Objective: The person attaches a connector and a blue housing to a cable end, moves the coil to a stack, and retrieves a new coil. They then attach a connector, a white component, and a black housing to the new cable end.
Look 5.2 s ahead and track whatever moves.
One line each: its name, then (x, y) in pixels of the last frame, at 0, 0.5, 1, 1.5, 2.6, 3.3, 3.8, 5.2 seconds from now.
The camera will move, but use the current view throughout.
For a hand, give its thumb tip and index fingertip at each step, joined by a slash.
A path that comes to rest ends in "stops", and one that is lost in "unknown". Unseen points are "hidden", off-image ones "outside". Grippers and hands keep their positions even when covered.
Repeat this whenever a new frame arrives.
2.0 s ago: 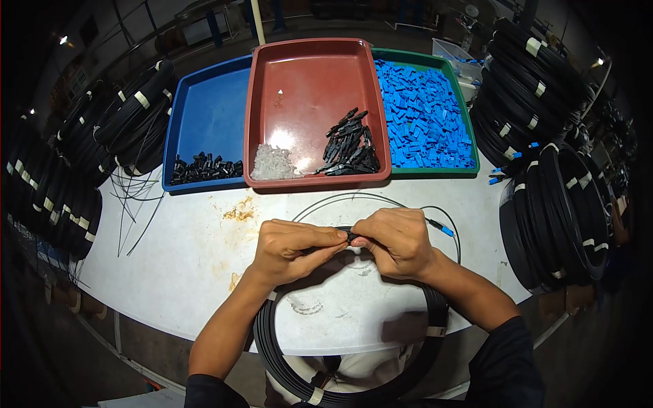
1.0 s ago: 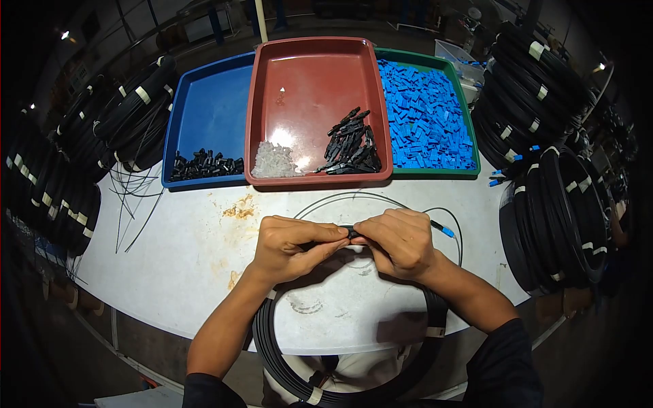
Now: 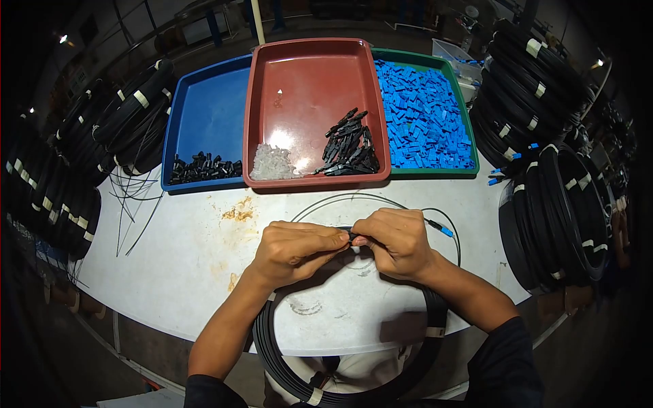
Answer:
left hand: (340, 247)/(345, 237) (338, 243)/(341, 232) (336, 245)/(337, 235) (338, 248)/(339, 237) (340, 244)/(348, 241) (343, 244)/(341, 236) (334, 253)/(337, 247) (337, 239)/(322, 195)
right hand: (356, 239)/(358, 232) (352, 242)/(356, 232) (355, 241)/(358, 234) (359, 240)/(359, 233) (356, 233)/(357, 228) (363, 237)/(357, 232) (372, 235)/(362, 236) (368, 235)/(366, 235)

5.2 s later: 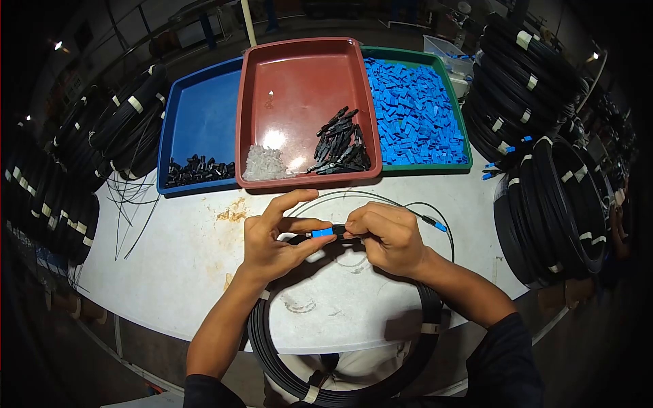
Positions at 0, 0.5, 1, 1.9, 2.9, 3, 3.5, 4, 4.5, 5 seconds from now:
black cable coil with blue connectors: (344, 318) (344, 319) (344, 319) (337, 319) (364, 400) (357, 365) (295, 324) (305, 329) (308, 330) (287, 345)
blue connector housing: (322, 233) (323, 230) (324, 228) (327, 213) (287, 243) (307, 249) hidden hidden hidden hidden
left hand: (328, 236)/(310, 193) (327, 239)/(317, 199) (329, 235)/(321, 197) (292, 219)/(289, 198) outside outside (231, 367)/(217, 343) (243, 372)/(226, 346) (246, 363)/(213, 336) (232, 253)/(192, 206)
right hand: (359, 232)/(357, 232) (360, 228)/(358, 227) (361, 225)/(356, 226) (365, 209)/(358, 201) (514, 183)/(517, 169) (495, 198)/(497, 189) (391, 234)/(405, 228) (422, 238)/(418, 212) (462, 193)/(460, 182) (425, 169)/(428, 154)

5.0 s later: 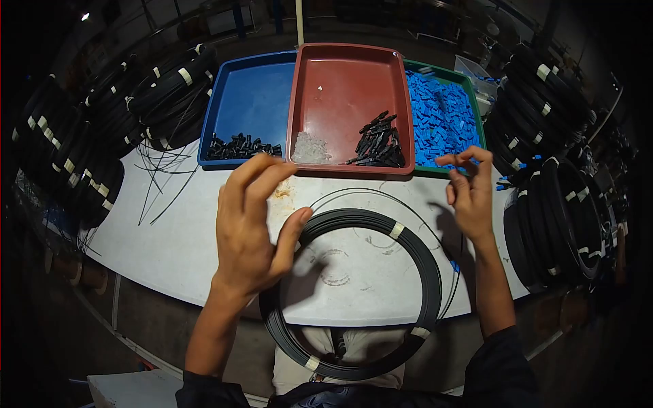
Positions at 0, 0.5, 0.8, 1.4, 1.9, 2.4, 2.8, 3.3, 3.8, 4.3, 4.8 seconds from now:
black cable coil with blue connectors: (350, 294) (353, 289) (352, 288) (356, 290) (356, 294) (410, 270) (580, 79) (565, 76) (560, 81) stops
left hand: (306, 211)/(289, 162) (311, 205)/(318, 193) (326, 200)/(334, 186) (306, 228)/(305, 210) (292, 264)/(286, 221) (334, 234)/(328, 190) (511, 24)/(497, 6) (524, 43)/(516, 32) (524, 46)/(516, 36) (531, 41)/(520, 37) (526, 36)/(516, 36)
right hand: (455, 169)/(459, 157) (392, 193)/(393, 185) (413, 212)/(416, 205) (426, 283)/(435, 252) (413, 316)/(445, 281) (490, 299)/(506, 258) unknown

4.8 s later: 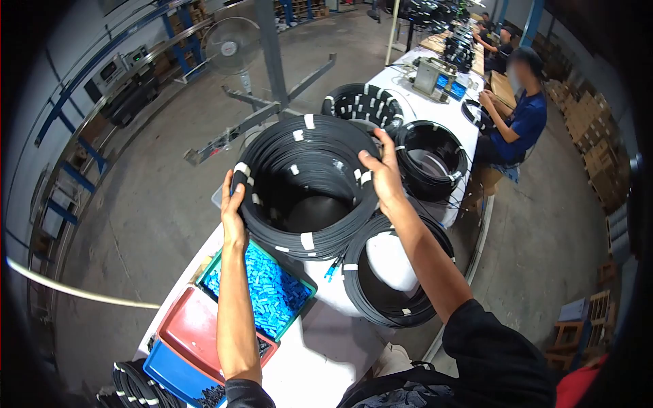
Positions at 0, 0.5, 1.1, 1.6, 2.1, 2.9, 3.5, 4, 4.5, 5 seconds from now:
black cable coil with blue connectors: (306, 185) (299, 173) stops
black cable coil with bare ends: (139, 386) (139, 386) (139, 386) (138, 390) outside outside outside stops
left hand: (239, 184)/(232, 169) (231, 362)/(231, 350) outside outside outside outside outside/(266, 403) outside outside outside
right hand: (363, 153)/(373, 129) (333, 306)/(331, 290) (152, 389)/(151, 382) (132, 369)/(115, 352) (130, 407)/(119, 375) outside/(341, 406) outside (284, 382)/(282, 375) (261, 381)/(259, 378) (261, 375)/(259, 373)

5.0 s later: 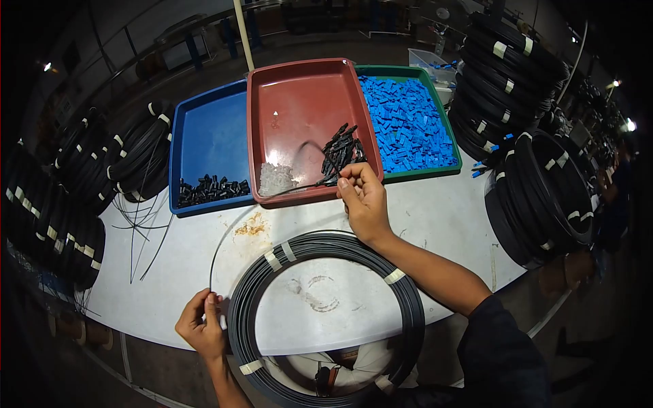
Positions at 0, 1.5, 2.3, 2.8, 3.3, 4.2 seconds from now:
black cable coil with bare ends: (325, 320) (332, 327) (344, 306) (337, 299) stops
left hand: (207, 295)/(206, 290) (291, 275)/(290, 250) (360, 241)/(364, 210) (199, 218)/(201, 209) (207, 181)/(216, 171) (220, 188)/(226, 180)
right hand: (340, 180)/(340, 176) (237, 214)/(235, 213) (346, 173)/(343, 169) (335, 197)/(330, 194) (335, 206)/(330, 203) (334, 206)/(333, 204)

